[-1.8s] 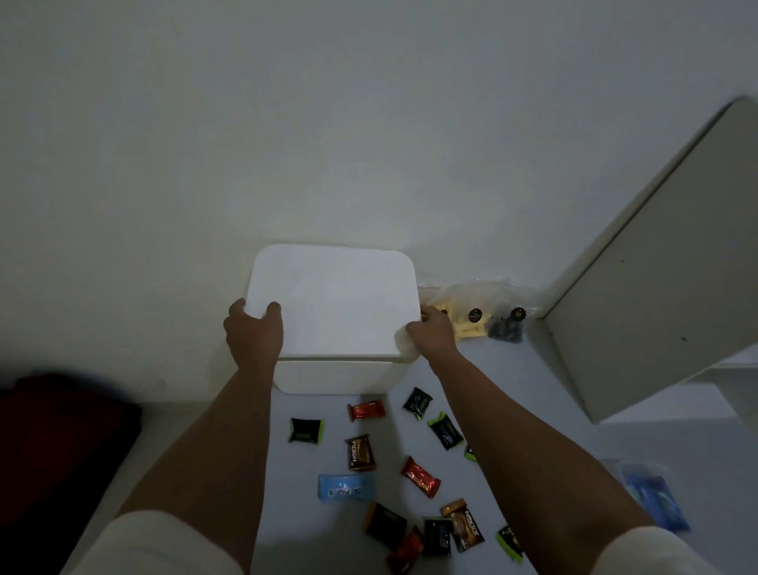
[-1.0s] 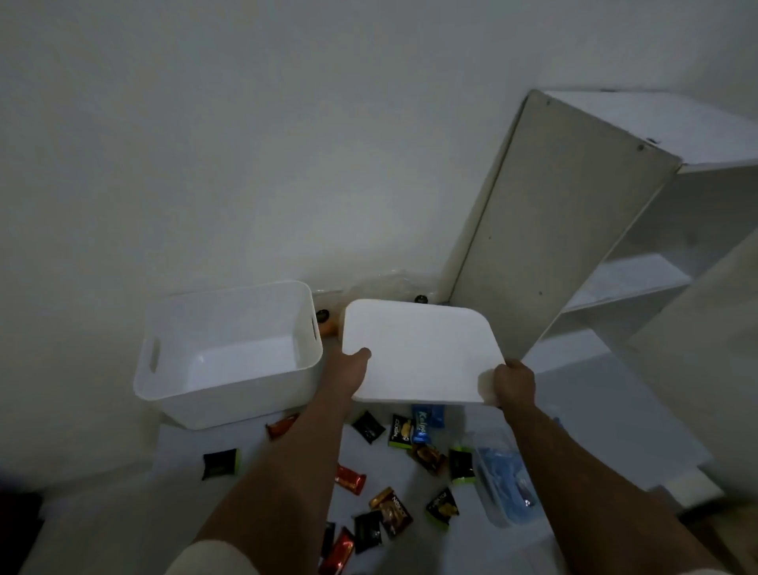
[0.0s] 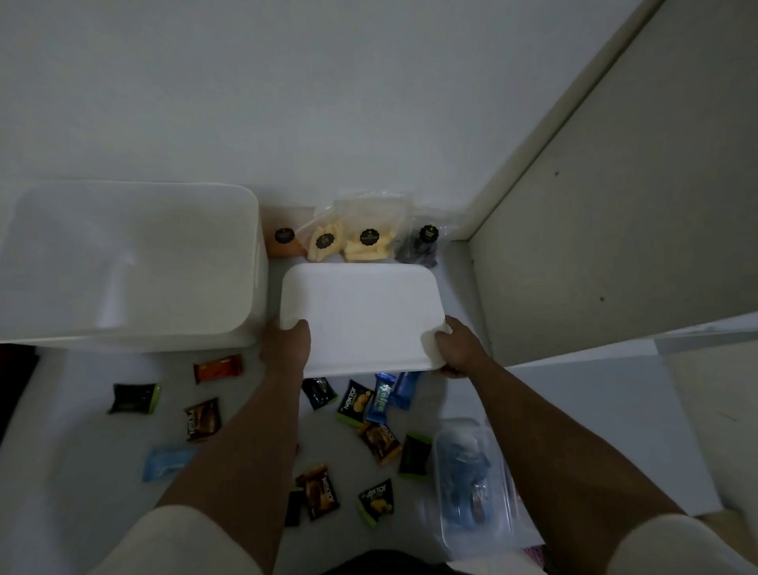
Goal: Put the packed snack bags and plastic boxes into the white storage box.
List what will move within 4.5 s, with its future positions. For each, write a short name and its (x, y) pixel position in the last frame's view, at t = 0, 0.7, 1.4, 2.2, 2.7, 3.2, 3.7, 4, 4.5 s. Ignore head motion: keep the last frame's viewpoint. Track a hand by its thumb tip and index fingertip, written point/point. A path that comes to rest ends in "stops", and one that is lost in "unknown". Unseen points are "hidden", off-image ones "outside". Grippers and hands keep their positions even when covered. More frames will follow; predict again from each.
pair of black and green snack packets: (319, 391) (319, 391) (319, 391) (311, 406) (313, 416) stops
left hand: (301, 327)/(296, 326) (297, 375)/(283, 347) (304, 384)/(290, 356) (289, 407)/(291, 382) (295, 361)/(282, 332) (321, 263)/(283, 241) (299, 250)/(276, 233) (298, 242)/(265, 224) (299, 225)/(295, 232)
right hand: (439, 333)/(443, 316) (440, 347)/(439, 347) (419, 369)/(426, 374) (373, 401)/(376, 377) (366, 373)/(376, 357) (323, 263)/(333, 251) (319, 235)/(337, 239) (327, 238)/(339, 233) (335, 242)/(353, 250)

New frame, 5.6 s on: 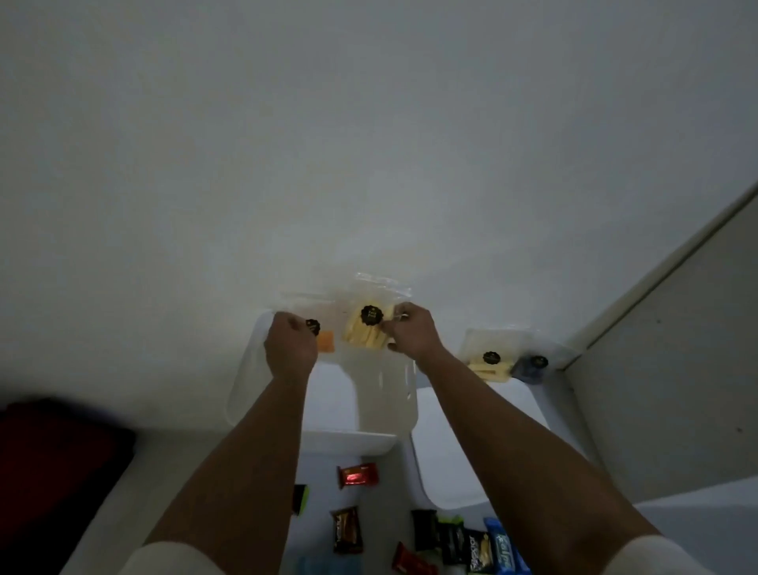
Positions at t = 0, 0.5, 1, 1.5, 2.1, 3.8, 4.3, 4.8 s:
clear bag of orange snacks: (315, 331) (298, 369) (295, 363) (288, 363) stops
clear bag of pale stick snacks: (371, 320) (336, 366) (329, 365) stops
clear bag of yellow snacks: (490, 360) (490, 360) (490, 360) (490, 360) (490, 360) (321, 373) (321, 387) (330, 389)
clear bag of dark snacks: (533, 366) (533, 366) (533, 366) (533, 366) (534, 366) (375, 357) (366, 373) (368, 368)
left hand: (292, 320)/(301, 324) (283, 364)/(286, 359) (294, 355)/(297, 369) (414, 331)/(407, 319) (488, 352)/(456, 340) (288, 344)/(291, 344) (297, 354)/(299, 362) (321, 358)/(310, 348)
right hand: (382, 332)/(392, 325) (347, 372)/(345, 363) (345, 374)/(355, 368) (444, 342)/(439, 341) (563, 367)/(572, 359) (390, 334)/(385, 329) (379, 353)/(380, 356) (385, 352)/(385, 352)

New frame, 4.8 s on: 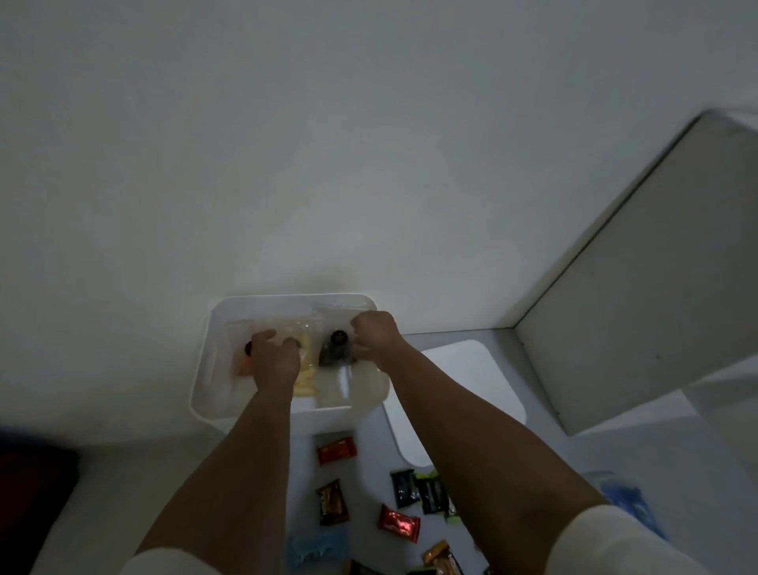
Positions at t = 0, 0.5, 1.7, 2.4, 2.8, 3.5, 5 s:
clear bag of yellow snacks: (301, 371) (286, 371) stops
clear box of light blue packets: hidden outside outside outside outside (401, 411) hidden
clear box of blue and red packets: (625, 504) (625, 504) (621, 496) (581, 532) (597, 518) (374, 355) (347, 371)
left hand: (291, 340)/(278, 332) (467, 375)/(461, 364) (587, 548)/(590, 552) (608, 554)/(601, 562) (635, 535)/(591, 528) (366, 342)/(362, 362) (334, 353)/(331, 358)
right hand: (356, 327)/(355, 327) (517, 390)/(510, 381) (693, 520)/(679, 519) (639, 553)/(615, 509) (656, 528)/(639, 509) (416, 339)/(404, 330) (398, 349)/(400, 346)

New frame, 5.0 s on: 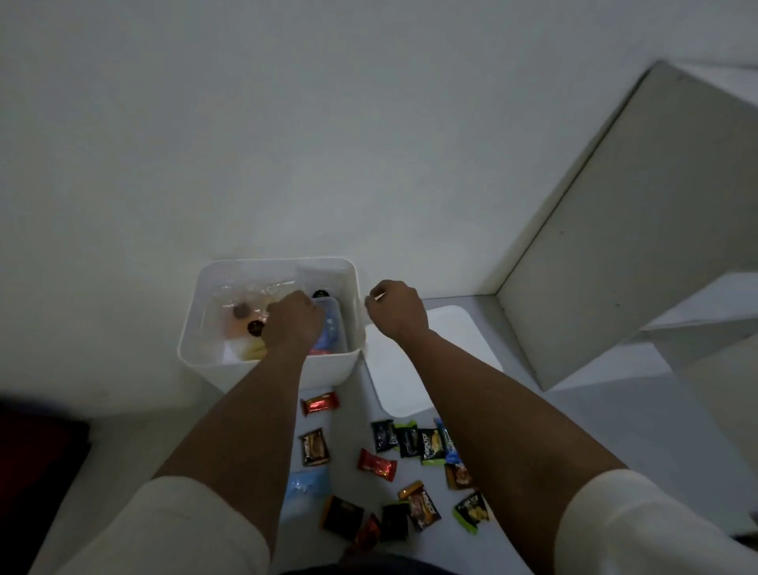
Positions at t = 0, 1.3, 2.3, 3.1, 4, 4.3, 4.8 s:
bunch of assorted snack packets: (409, 488) (425, 476) (428, 477) (457, 445) (267, 297) (253, 343) (256, 344)
left hand: (310, 304)/(309, 311) (431, 533)/(394, 460) (410, 496)/(406, 479) (408, 483)/(406, 472) (233, 280)/(231, 281) (247, 301)/(247, 314) (245, 312)/(248, 316)
right hand: (369, 299)/(372, 298) (443, 506)/(436, 454) (441, 487)/(434, 464) (469, 454)/(460, 431) (267, 297)/(272, 309) (257, 323)/(259, 333) (331, 288)/(321, 284)

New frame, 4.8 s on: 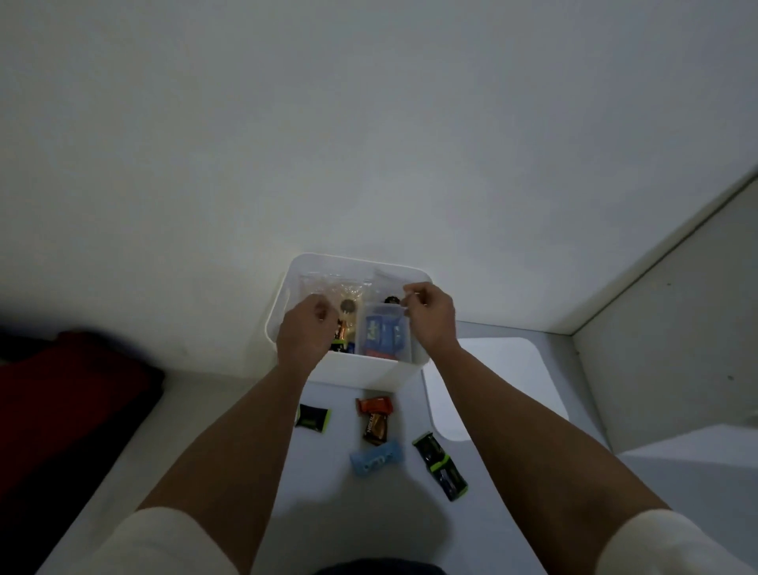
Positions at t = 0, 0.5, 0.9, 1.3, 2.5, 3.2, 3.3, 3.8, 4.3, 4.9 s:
black and green snack packet: (311, 417) (314, 418) (352, 441) hidden hidden (340, 362) (339, 342) hidden hidden hidden
light blue snack packet: (375, 458) (375, 458) (379, 458) (383, 457) (341, 426) (355, 347) (350, 320) (339, 325) (328, 329) (328, 329)
red snack packet: (374, 405) (374, 405) (374, 405) (374, 405) (373, 422) (375, 369) (368, 346) (338, 314) hidden hidden
brown snack packet: (375, 428) (375, 428) (375, 428) (375, 428) (380, 421) (385, 368) (379, 342) hidden hidden hidden
pair of black and green snack packets: (441, 466) (430, 451) (423, 459) (432, 469) (382, 457) (378, 408) (370, 382) hidden hidden hidden
left hand: (330, 305)/(331, 309) (357, 457)/(310, 399) (378, 479)/(361, 445) (368, 474)/(365, 454) (326, 440)/(325, 430) (349, 358)/(343, 343) (344, 332)/(334, 318) (335, 299)/(324, 293) (478, 319)/(474, 316) (481, 411)/(440, 395)
right hand: (411, 298)/(403, 293) (438, 445)/(441, 423) (424, 486)/(417, 454) (427, 457)/(423, 452) (367, 427)/(380, 404) (365, 383)/(370, 368) (359, 357)/(366, 344) (347, 311)/(352, 293) (503, 320)/(495, 315) (544, 404)/(559, 391)

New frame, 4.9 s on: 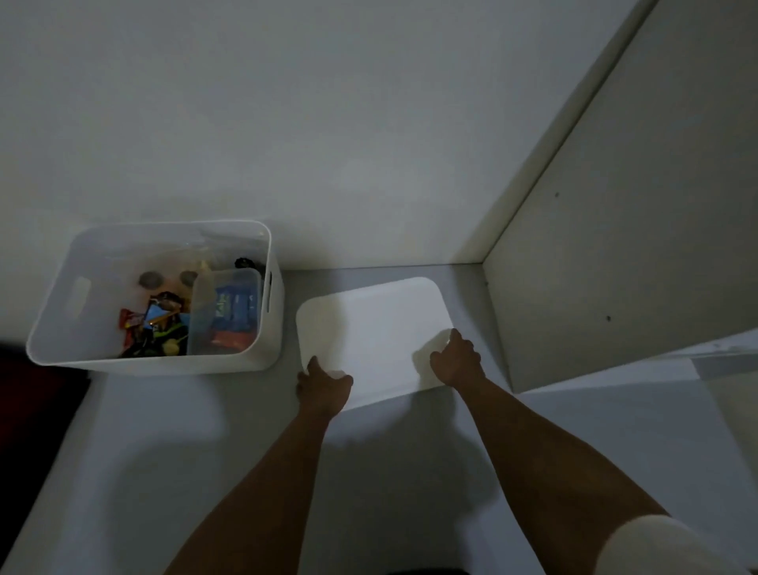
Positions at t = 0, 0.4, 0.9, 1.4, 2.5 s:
white storage box lid: (377, 341) (404, 375) (393, 312) (184, 287) (152, 291)
left hand: (351, 380)/(314, 364) (346, 385)/(327, 386) (313, 312)/(311, 304) (58, 290)/(68, 282) (41, 305)/(52, 291)
right hand: (433, 355)/(455, 335) (480, 385)/(485, 368) (495, 335)/(485, 332) (303, 306)/(305, 296) (253, 300)/(266, 285)

